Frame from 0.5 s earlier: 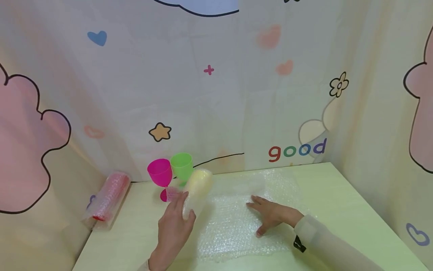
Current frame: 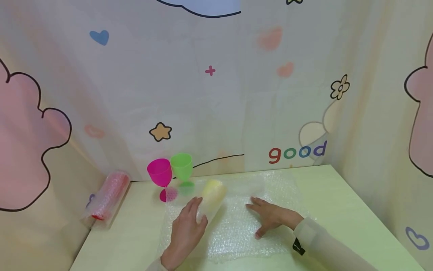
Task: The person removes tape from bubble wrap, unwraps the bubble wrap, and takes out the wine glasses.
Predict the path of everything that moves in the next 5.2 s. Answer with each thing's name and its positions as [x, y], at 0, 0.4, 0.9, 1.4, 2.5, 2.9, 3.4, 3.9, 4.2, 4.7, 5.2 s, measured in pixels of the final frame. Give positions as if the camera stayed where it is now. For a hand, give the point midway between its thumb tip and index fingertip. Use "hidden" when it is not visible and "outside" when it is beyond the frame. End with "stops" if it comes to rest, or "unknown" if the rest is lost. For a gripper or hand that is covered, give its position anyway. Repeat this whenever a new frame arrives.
yellow plastic wine glass: [210, 200] [216, 201] [219, 205] [220, 207] [222, 208] [224, 208] [228, 209] stops
clear bubble wrap sheet: [209, 203] [216, 205] [219, 208] [220, 211] [224, 214] [225, 214] [229, 214] [232, 214] stops
left hand: [207, 202] [214, 202] [219, 205] [219, 206] [223, 204] [222, 205] [227, 206] [229, 204] [234, 203] [235, 207] [235, 208]
right hand: [250, 214] [251, 214] [250, 214] [251, 213] [250, 214] [251, 214] [244, 200] [239, 195] stops

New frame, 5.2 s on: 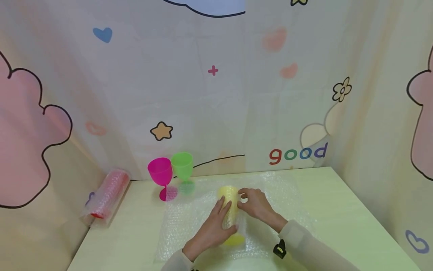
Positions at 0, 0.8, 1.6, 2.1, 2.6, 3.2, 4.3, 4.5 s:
clear bubble wrap sheet: [233, 215] [238, 216] [241, 216] stops
left hand: [235, 208] [232, 208] [244, 205] [238, 207] [234, 206] [243, 208] stops
right hand: [239, 194] [242, 191] [242, 187] [245, 187] [246, 186] [240, 187] [239, 187] [244, 186]

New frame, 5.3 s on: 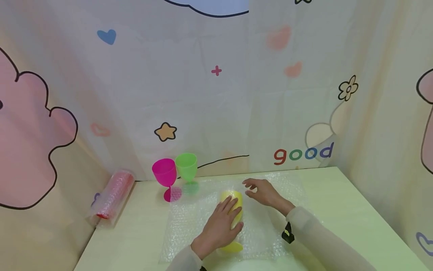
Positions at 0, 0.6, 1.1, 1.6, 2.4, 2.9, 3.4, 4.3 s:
yellow plastic wine glass: [232, 214] [229, 214] [226, 213] [225, 214] [220, 213] stops
clear bubble wrap sheet: [248, 218] [248, 220] [243, 219] [242, 219] [237, 218] stops
left hand: [243, 210] [235, 209] [232, 208] [241, 209] [221, 204] [209, 211] [208, 214] [214, 219]
right hand: [246, 185] [254, 189] [249, 196] [242, 211] [246, 213] stops

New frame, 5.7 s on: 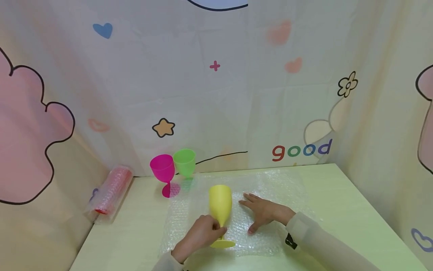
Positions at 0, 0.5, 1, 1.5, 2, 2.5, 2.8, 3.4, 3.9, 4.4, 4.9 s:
yellow plastic wine glass: [221, 209] [220, 206] [216, 197] [210, 193] [188, 184] [164, 183] [155, 184] [147, 189] [146, 193] [148, 191] [148, 190]
left hand: [224, 227] [224, 226] [220, 217] [212, 211] [195, 202] [177, 198] [169, 197] [161, 198] [159, 203] [161, 201] [158, 199]

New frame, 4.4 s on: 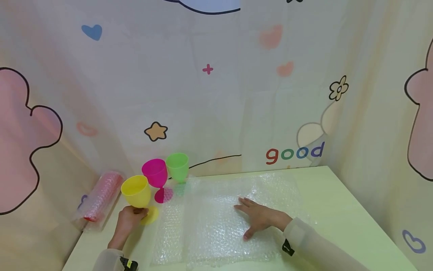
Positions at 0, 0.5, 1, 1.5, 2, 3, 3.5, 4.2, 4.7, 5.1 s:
yellow plastic wine glass: [139, 196] [139, 198] [133, 205] stops
clear bubble wrap sheet: [229, 219] [229, 219] [229, 219] [229, 219] [229, 219] [237, 217] stops
red wine glass in bubble wrap: [101, 199] [101, 199] [101, 199] [101, 199] [103, 195] [104, 196] [106, 196] [103, 193] [97, 179] [103, 168]
left hand: [153, 206] [150, 204] [137, 200] [127, 191] [116, 197] [112, 203] [116, 203] [110, 200] [105, 191] [114, 186]

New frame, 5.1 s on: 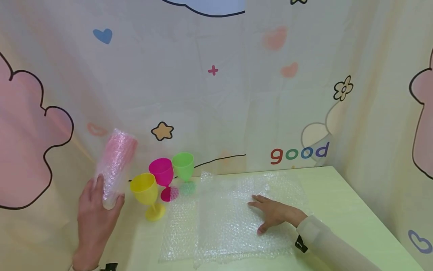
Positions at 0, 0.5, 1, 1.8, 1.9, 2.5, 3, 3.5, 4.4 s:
red wine glass in bubble wrap: [114, 166] [154, 164] [192, 178] [217, 198] [219, 198] [228, 205] [229, 205] [232, 205] [234, 205]
left hand: [123, 183] [155, 182] [192, 191] [218, 205] [220, 207] [231, 214] [223, 206] [232, 207] [239, 205]

